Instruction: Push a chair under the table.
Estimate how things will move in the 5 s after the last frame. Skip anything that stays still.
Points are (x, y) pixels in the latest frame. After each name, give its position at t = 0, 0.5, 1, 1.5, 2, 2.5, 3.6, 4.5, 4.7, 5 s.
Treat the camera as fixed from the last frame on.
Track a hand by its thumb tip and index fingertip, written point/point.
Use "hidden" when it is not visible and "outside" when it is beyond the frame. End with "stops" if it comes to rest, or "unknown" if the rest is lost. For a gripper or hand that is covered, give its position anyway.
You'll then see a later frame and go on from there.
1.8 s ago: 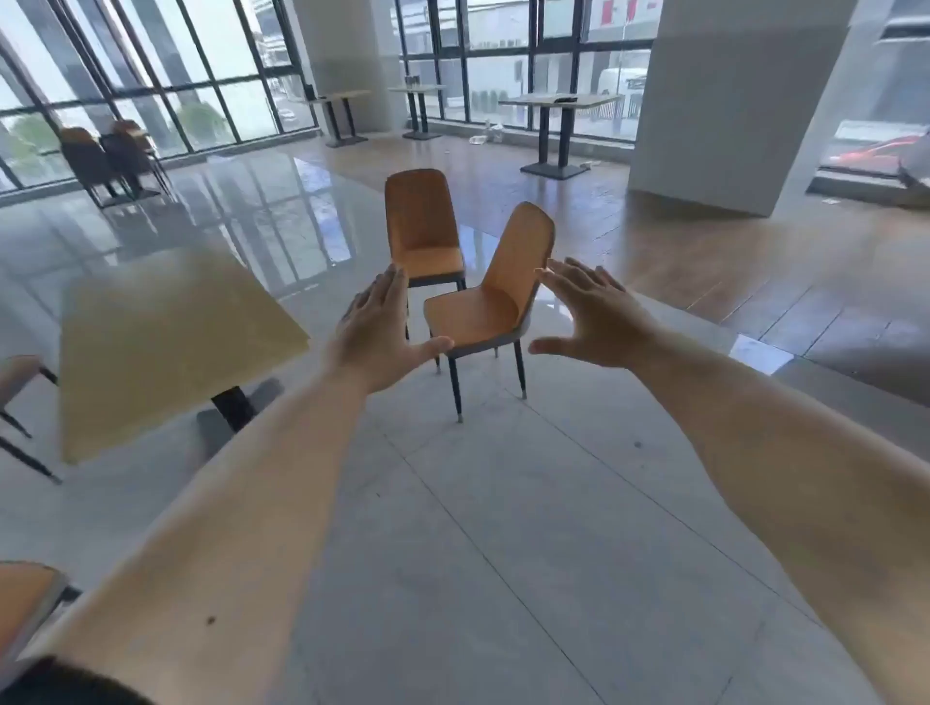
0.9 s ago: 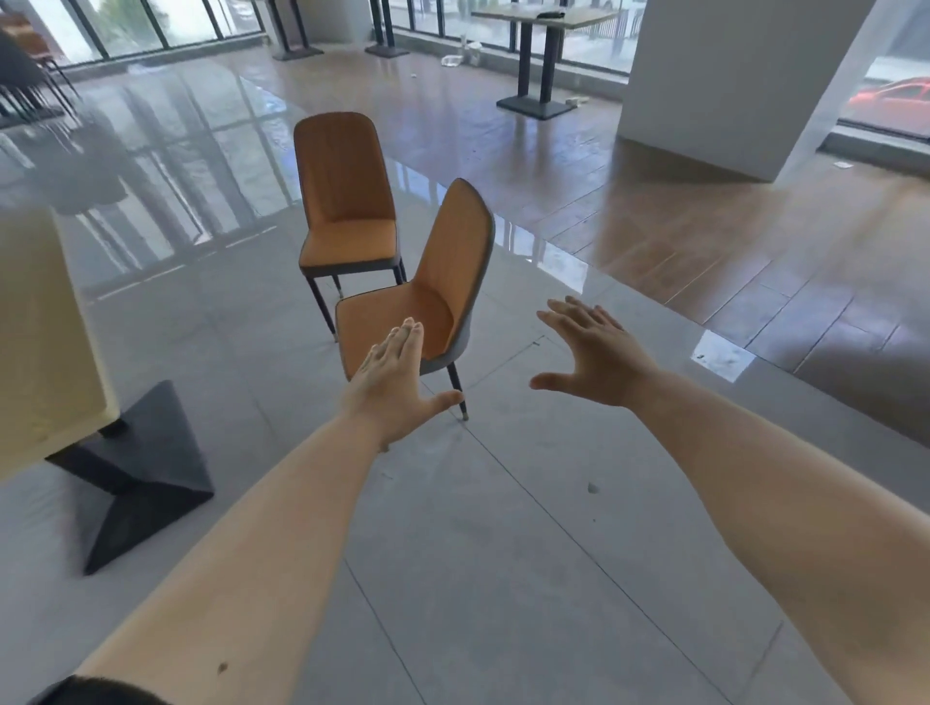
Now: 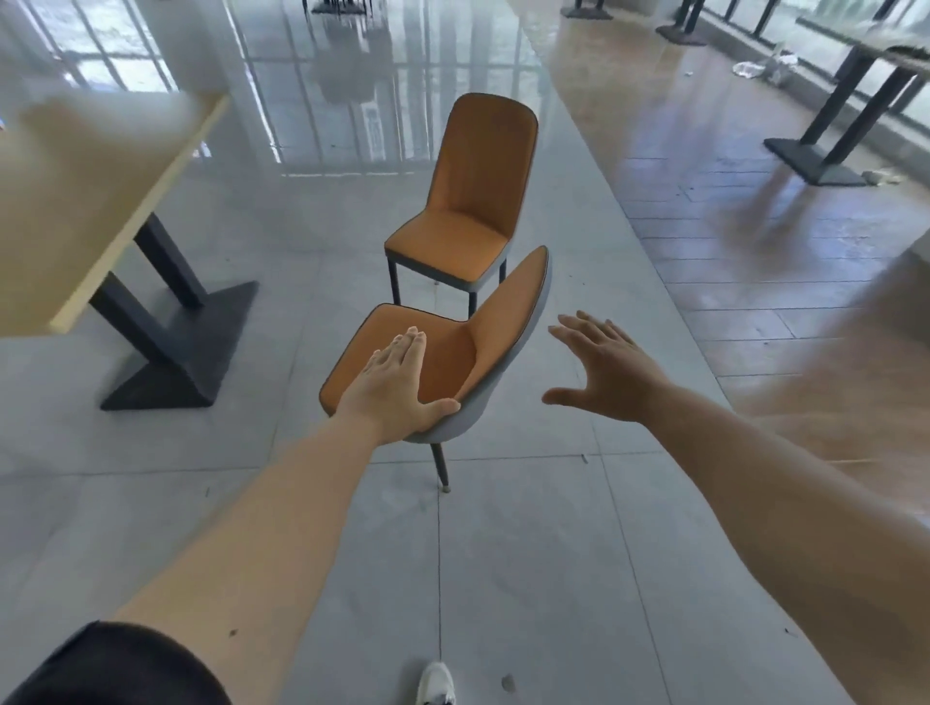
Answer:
orange chair with grey back: (443, 360) (443, 360) (443, 360) (443, 360) (444, 360) (434, 348) (341, 300) (285, 290) (270, 288) (248, 285)
left hand: (458, 400)/(419, 330) (541, 341)/(477, 302) (573, 315)/(509, 293) (587, 300)/(529, 298) (537, 321)/(495, 325) (521, 301)/(488, 310) (398, 243)/(368, 253) (326, 249)/(296, 254) (307, 249)/(277, 254) (279, 247)/(248, 253)
right hand: (543, 394)/(553, 322) (603, 297)/(571, 250) (600, 273)/(561, 236) (592, 260)/(548, 236) (545, 288)/(519, 276) (522, 266)/(500, 262) (396, 216)/(381, 218) (331, 217)/(314, 217) (313, 217)/(297, 218) (288, 217)/(271, 216)

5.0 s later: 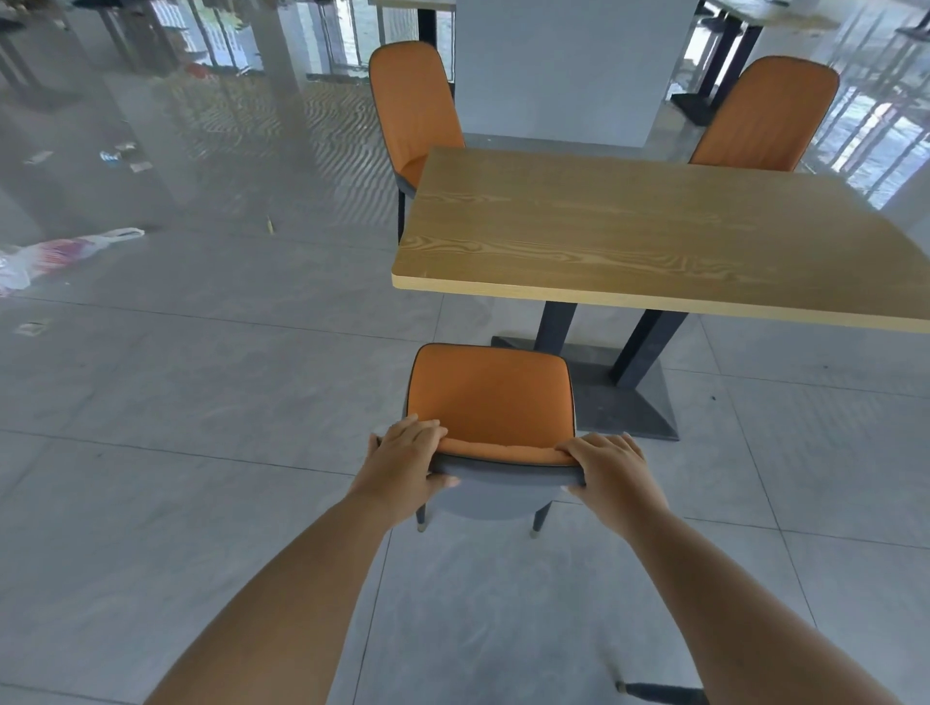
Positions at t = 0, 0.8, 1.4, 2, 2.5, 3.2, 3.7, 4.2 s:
orange chair with grey back: (493, 433) (492, 444) (486, 479) (486, 499) stops
left hand: (455, 474)/(442, 427) (446, 500)/(433, 487) (425, 572)/(408, 562) (421, 616)/(405, 606) (421, 628)/(408, 613) (418, 630)/(422, 550) (419, 637)/(419, 539) (452, 650)/(426, 506)
right hand: (562, 480)/(555, 451) (563, 505)/(557, 479) (560, 573)/(549, 547) (565, 618)/(555, 586) (570, 631)/(557, 605) (556, 647)/(552, 584) (552, 669)/(556, 566) (524, 670)/(565, 530)

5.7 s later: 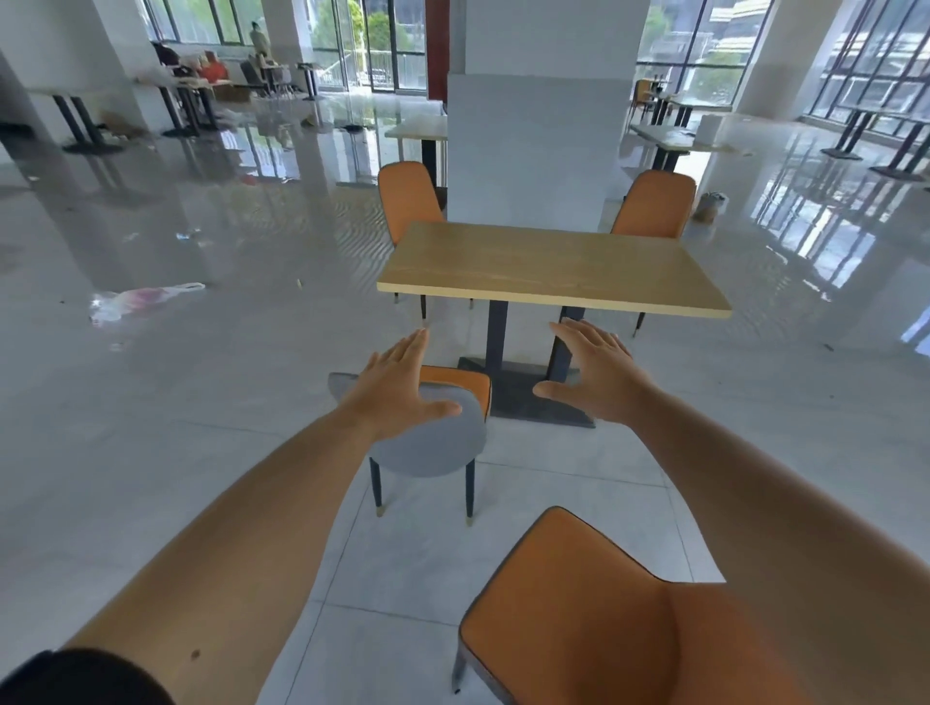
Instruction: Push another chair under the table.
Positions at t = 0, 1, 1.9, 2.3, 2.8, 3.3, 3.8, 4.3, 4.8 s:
orange chair with grey back: (625, 625) (625, 625) (625, 625) (823, 697) (805, 688) (851, 595) (777, 493) (690, 446) (662, 431)
left hand: (460, 403)/(422, 325) (776, 671)/(659, 586) outside outside outside (881, 685)/(848, 652) (759, 552)/(741, 530) (665, 478)/(665, 469) (636, 463)/(638, 449)
right hand: (535, 384)/(555, 320) (818, 587)/(755, 494) outside/(899, 669) (880, 688)/(822, 648) (884, 668)/(857, 660) outside (850, 555)/(828, 540) (754, 497)/(743, 487) (729, 483)/(720, 473)

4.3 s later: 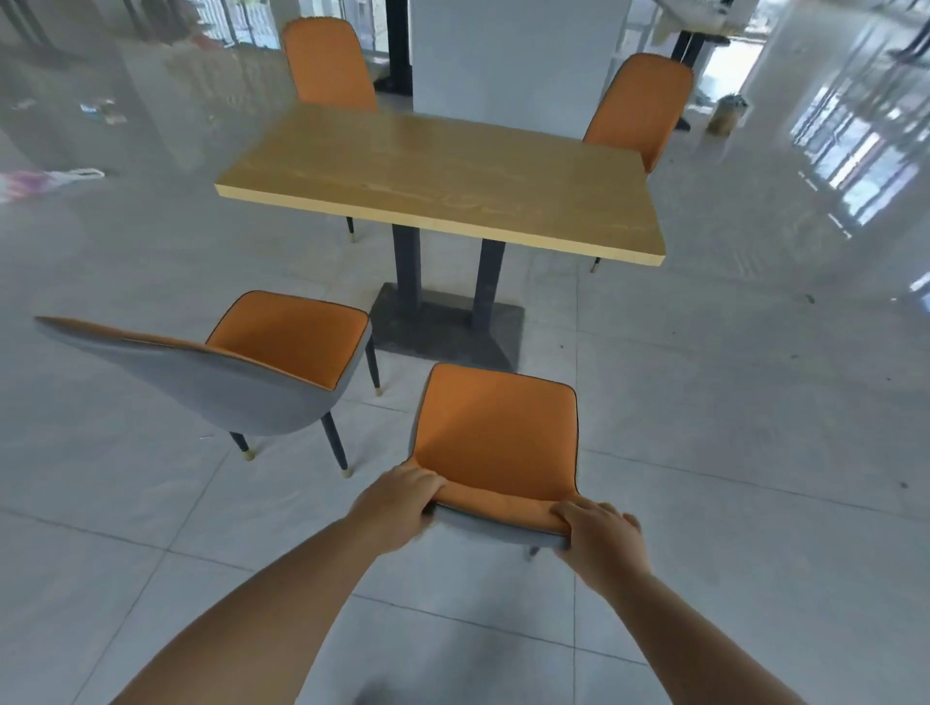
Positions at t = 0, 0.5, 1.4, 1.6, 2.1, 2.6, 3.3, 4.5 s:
orange chair with grey back: (494, 458) (479, 438) (504, 364) (500, 366) (506, 376) (506, 382) (508, 383) (517, 386)
left hand: (438, 504)/(447, 488) (417, 475)/(431, 454) (464, 383)/(470, 366) (464, 393)/(469, 374) (473, 409)/(475, 386) (470, 416)/(473, 394) (470, 418)/(476, 390) (478, 422)/(482, 398)
right hand: (556, 536)/(552, 517) (532, 512)/(530, 494) (562, 405)/(557, 396) (559, 409)/(556, 396) (571, 422)/(564, 411) (574, 430)/(563, 422) (579, 434)/(565, 430) (585, 439)/(576, 434)

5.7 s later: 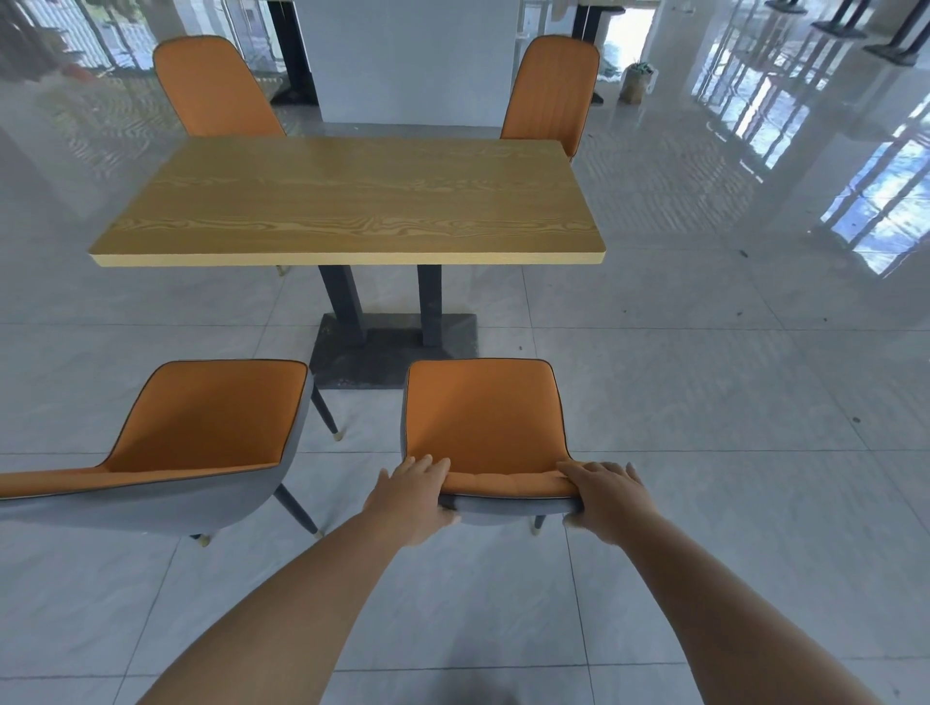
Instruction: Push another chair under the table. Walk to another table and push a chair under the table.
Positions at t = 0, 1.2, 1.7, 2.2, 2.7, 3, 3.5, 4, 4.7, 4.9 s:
orange chair with grey back: (487, 442) (492, 463) stops
left hand: (460, 511)/(445, 459) (546, 448)/(517, 358) (571, 418)/(545, 302) (548, 413)/(521, 284) (756, 417)/(711, 287) outside outside outside (928, 128)/(899, 95) (885, 100)/(859, 73)
right hand: (560, 517)/(556, 464) (627, 442)/(651, 392) (692, 430)/(734, 362) (702, 428)/(751, 345) outside outside outside outside outside outside

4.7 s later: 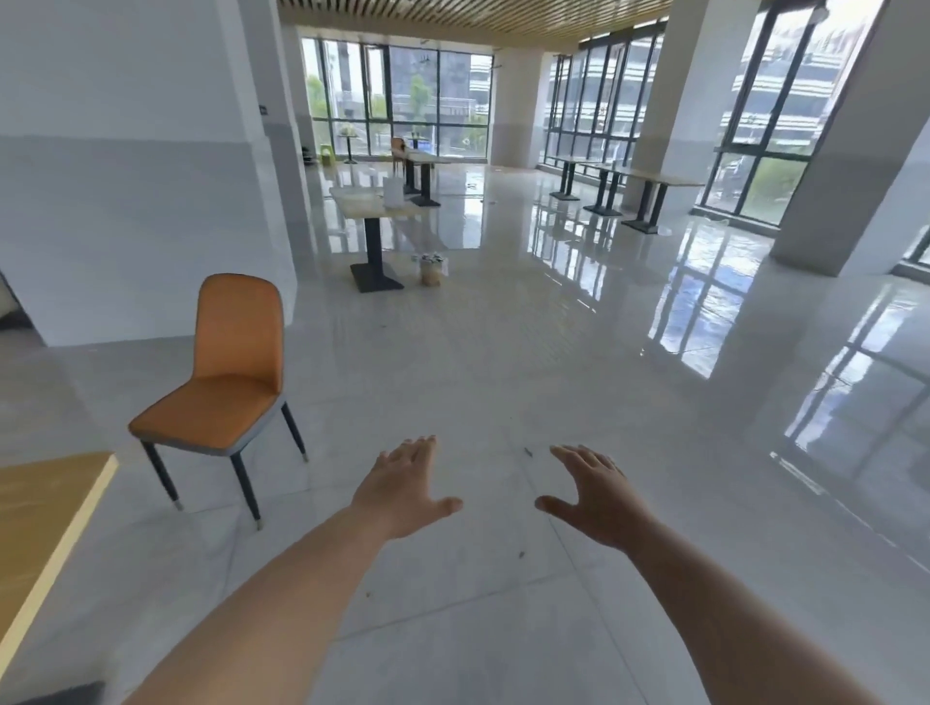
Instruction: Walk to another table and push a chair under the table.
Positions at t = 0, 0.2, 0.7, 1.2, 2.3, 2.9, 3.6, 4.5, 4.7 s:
left hand: (461, 496)/(430, 430) (446, 415)/(421, 370) (427, 317)/(400, 296) (376, 280)/(350, 268) (288, 263)/(259, 263) (253, 273)/(232, 284) (269, 287)/(258, 294) (259, 295)/(246, 297) (251, 292)/(241, 296)
right hand: (536, 499)/(553, 444) (507, 421)/(523, 384) (469, 313)/(469, 297) (399, 279)/(394, 268) (297, 249)/(277, 244) (247, 260)/(222, 262) (247, 278)/(225, 282) (232, 288)/(221, 290) (222, 286)/(214, 287)

